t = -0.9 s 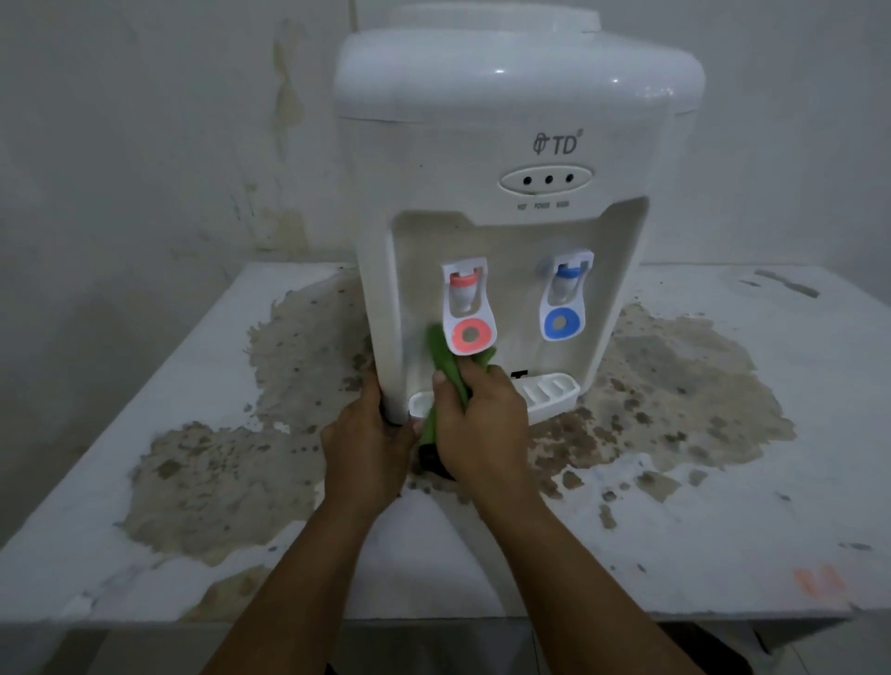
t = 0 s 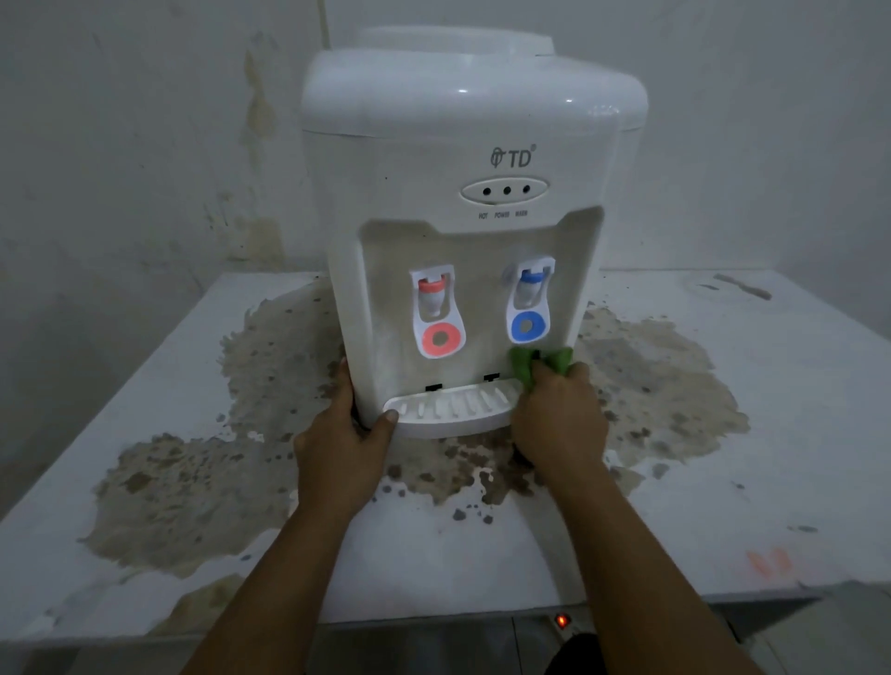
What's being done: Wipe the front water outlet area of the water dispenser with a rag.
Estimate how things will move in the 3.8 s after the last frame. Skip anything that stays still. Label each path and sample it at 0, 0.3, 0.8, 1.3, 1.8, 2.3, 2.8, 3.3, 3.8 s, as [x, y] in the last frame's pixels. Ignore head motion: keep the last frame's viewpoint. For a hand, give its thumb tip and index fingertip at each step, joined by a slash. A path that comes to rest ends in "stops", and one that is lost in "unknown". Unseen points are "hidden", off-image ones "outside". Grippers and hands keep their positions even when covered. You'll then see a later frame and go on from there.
green rag with black trim: [536, 373] [556, 385] [543, 409] [531, 419] [522, 443] [397, 498] [305, 502] [145, 503] [164, 490]
left hand: [395, 406]/[344, 354] [393, 402]/[343, 353] [388, 402]/[344, 355] [375, 396]/[338, 349] [353, 395]/[289, 356] [372, 440]/[409, 439] [278, 492]/[285, 457] [69, 482]/[109, 465] [179, 481]/[149, 463]
right hand: [531, 383]/[530, 366] [551, 388]/[552, 361] [536, 375]/[529, 361] [526, 386]/[525, 367] [521, 408]/[519, 386] [396, 463]/[398, 403] [335, 455]/[352, 383] [199, 462]/[203, 427] [215, 464]/[217, 444]

